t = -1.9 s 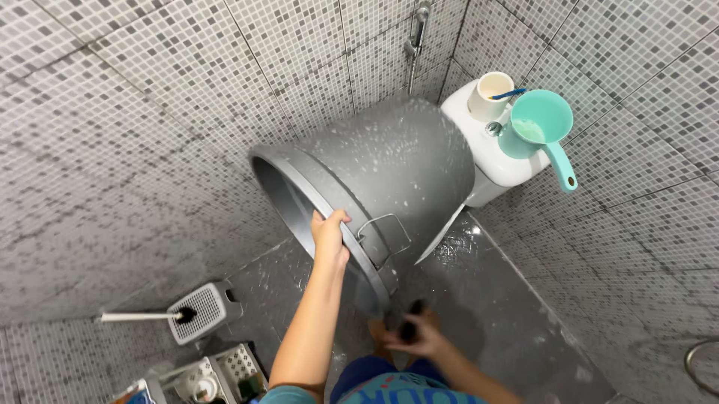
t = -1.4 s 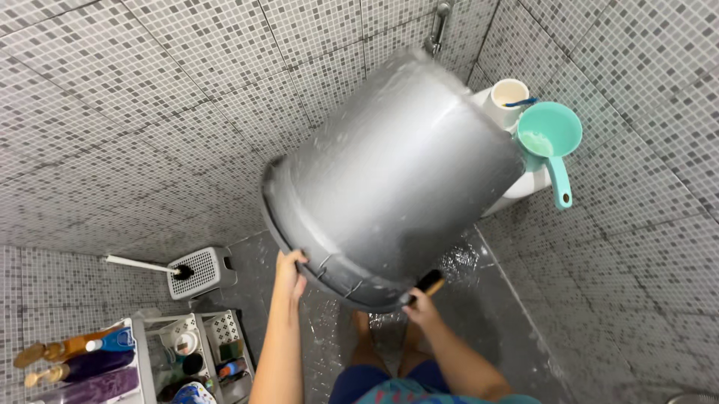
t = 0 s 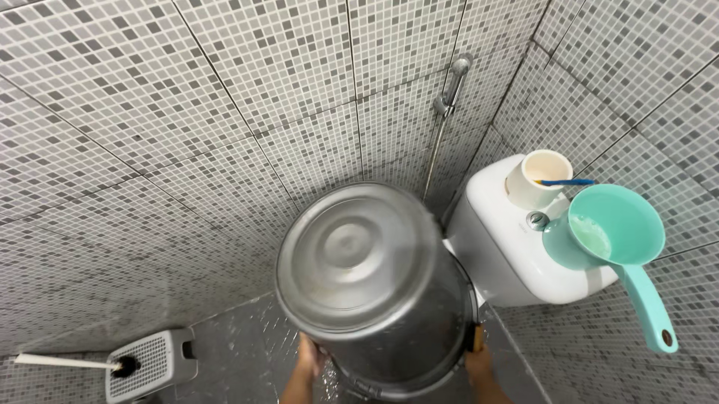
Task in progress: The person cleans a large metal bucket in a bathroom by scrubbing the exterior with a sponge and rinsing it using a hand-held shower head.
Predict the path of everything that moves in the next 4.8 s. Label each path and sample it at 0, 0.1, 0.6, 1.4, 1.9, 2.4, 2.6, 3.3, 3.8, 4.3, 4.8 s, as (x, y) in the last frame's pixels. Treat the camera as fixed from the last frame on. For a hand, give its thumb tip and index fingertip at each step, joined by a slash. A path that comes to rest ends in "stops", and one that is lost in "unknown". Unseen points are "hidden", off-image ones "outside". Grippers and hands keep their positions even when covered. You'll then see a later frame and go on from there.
large gray bucket: (376, 290) (371, 292) (364, 298) (364, 296) (418, 282) (416, 290) (415, 296) (421, 281) (420, 288) (418, 289) (411, 291)
wooden scrub brush with black bristles: (475, 338) (470, 334) (463, 325) (462, 329) (487, 355) (562, 356) (569, 348) (652, 210) (623, 224) (609, 227) (609, 227)
blue and yellow paintbrush: (556, 182) (556, 182) (556, 182) (556, 182) (556, 182) (556, 182) (556, 182) (556, 182) (556, 182) (552, 182) (549, 165)
left hand: (300, 320)/(320, 320) (288, 321)/(312, 319) (283, 346)/(305, 341) (281, 332)/(290, 326) (325, 294)/(325, 285) (332, 317)/(330, 299) (336, 325)/(330, 297) (352, 317)/(342, 288) (346, 334)/(335, 301) (346, 334)/(330, 303) (344, 332)/(327, 308)
right hand: (464, 345)/(468, 340) (460, 344)/(468, 338) (455, 335)/(468, 327) (453, 338)/(458, 334) (466, 359)/(467, 356) (538, 356)/(552, 349) (561, 347)/(562, 343) (641, 207)/(653, 205) (611, 214)/(626, 188) (561, 177)/(560, 167) (556, 141)/(565, 144)

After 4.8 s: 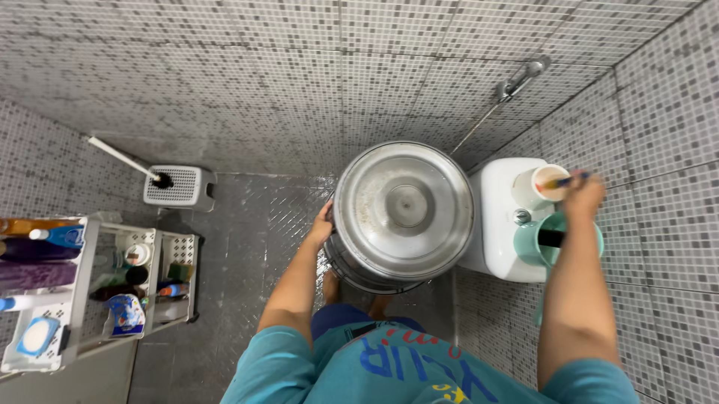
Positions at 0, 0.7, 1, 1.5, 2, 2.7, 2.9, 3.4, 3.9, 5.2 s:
blue and yellow paintbrush: (561, 182) (403, 166) (398, 197) (455, 174) (625, 173) (587, 207) (585, 212) (485, 200) (432, 226) (561, 200)
cream plastic cup: (541, 186) (541, 186) (541, 186) (541, 186) (541, 186) (553, 188) (554, 186) (435, 175) (396, 177) (554, 174)
right hand: (577, 166)/(582, 171) (413, 159)/(410, 162) (409, 184)/(406, 186) (486, 167)/(474, 173) (678, 172)/(667, 172) (551, 191)/(551, 191) (554, 186)/(555, 186) (459, 181)/(461, 180) (427, 188)/(427, 189) (539, 176)/(539, 177)

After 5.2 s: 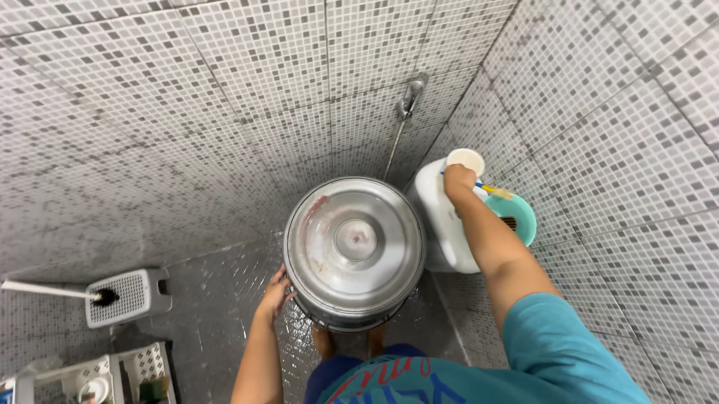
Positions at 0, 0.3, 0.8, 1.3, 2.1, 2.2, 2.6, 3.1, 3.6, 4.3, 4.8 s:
blue and yellow paintbrush: (481, 185) (487, 181) (344, 195) (337, 200) (317, 211) (347, 195) (314, 211) (371, 205) (325, 202) (301, 225) (330, 196)
right hand: (451, 174)/(453, 174) (450, 161)/(455, 160) (336, 190)/(339, 191) (335, 206)/(333, 203) (321, 221)/(316, 217) (349, 201)/(343, 203) (324, 227)/(314, 222) (368, 212)/(363, 208) (330, 210)/(324, 204) (303, 229)/(301, 226) (334, 188)/(334, 187)

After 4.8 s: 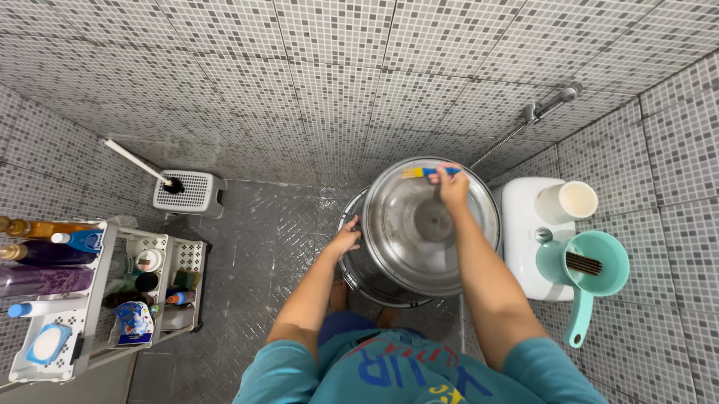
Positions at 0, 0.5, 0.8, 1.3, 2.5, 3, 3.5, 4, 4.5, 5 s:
blue and yellow paintbrush: (430, 172) (391, 184) (387, 190) (387, 185) (381, 224) (396, 256) (388, 260) (404, 257) (445, 279) (453, 281)
right hand: (438, 166)/(438, 166) (400, 168)/(401, 166) (395, 175)/(396, 173) (392, 170)/(393, 169) (381, 211)/(381, 209) (390, 244)/(391, 239) (386, 256)/(393, 250) (407, 273)/(408, 256) (423, 275)/(422, 265) (441, 279)/(443, 271)

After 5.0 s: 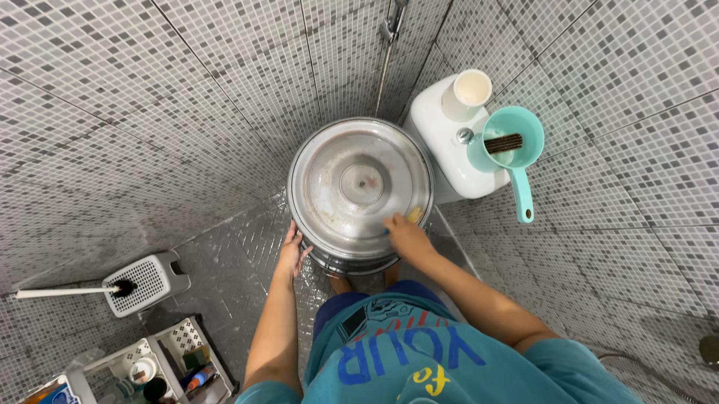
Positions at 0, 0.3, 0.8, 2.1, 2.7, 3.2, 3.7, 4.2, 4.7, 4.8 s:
blue and yellow paintbrush: (406, 221) (410, 165) (428, 187) (413, 155) (426, 168) (415, 146) (313, 179) (366, 133) (339, 237) (357, 243)
right hand: (395, 227)/(392, 219) (399, 182)/(396, 172) (422, 199)/(421, 188) (414, 176)/(409, 165) (426, 172)/(420, 168) (416, 151)/(414, 147) (319, 189)/(312, 185) (364, 136)/(364, 132) (343, 244)/(339, 242) (364, 250)/(359, 249)

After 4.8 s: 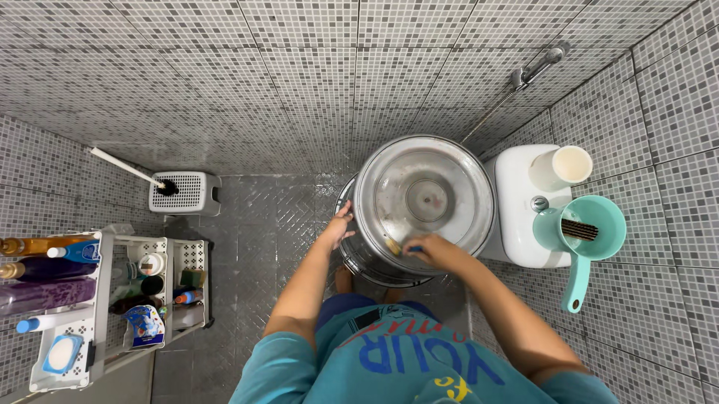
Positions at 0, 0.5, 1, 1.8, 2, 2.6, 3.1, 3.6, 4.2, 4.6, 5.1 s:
blue and yellow paintbrush: (406, 248) (399, 190) (396, 195) (387, 204) (408, 163) (419, 174) (390, 169) (450, 254) (417, 221) (402, 225) (426, 233)
right hand: (409, 257)/(404, 254) (405, 197)/(402, 193) (403, 202)/(400, 198) (395, 202)/(391, 200) (415, 162)/(413, 160) (419, 175)/(421, 173) (385, 174)/(384, 172) (456, 255)/(454, 251) (424, 225)/(423, 219) (409, 233)/(407, 229) (434, 244)/(431, 236)

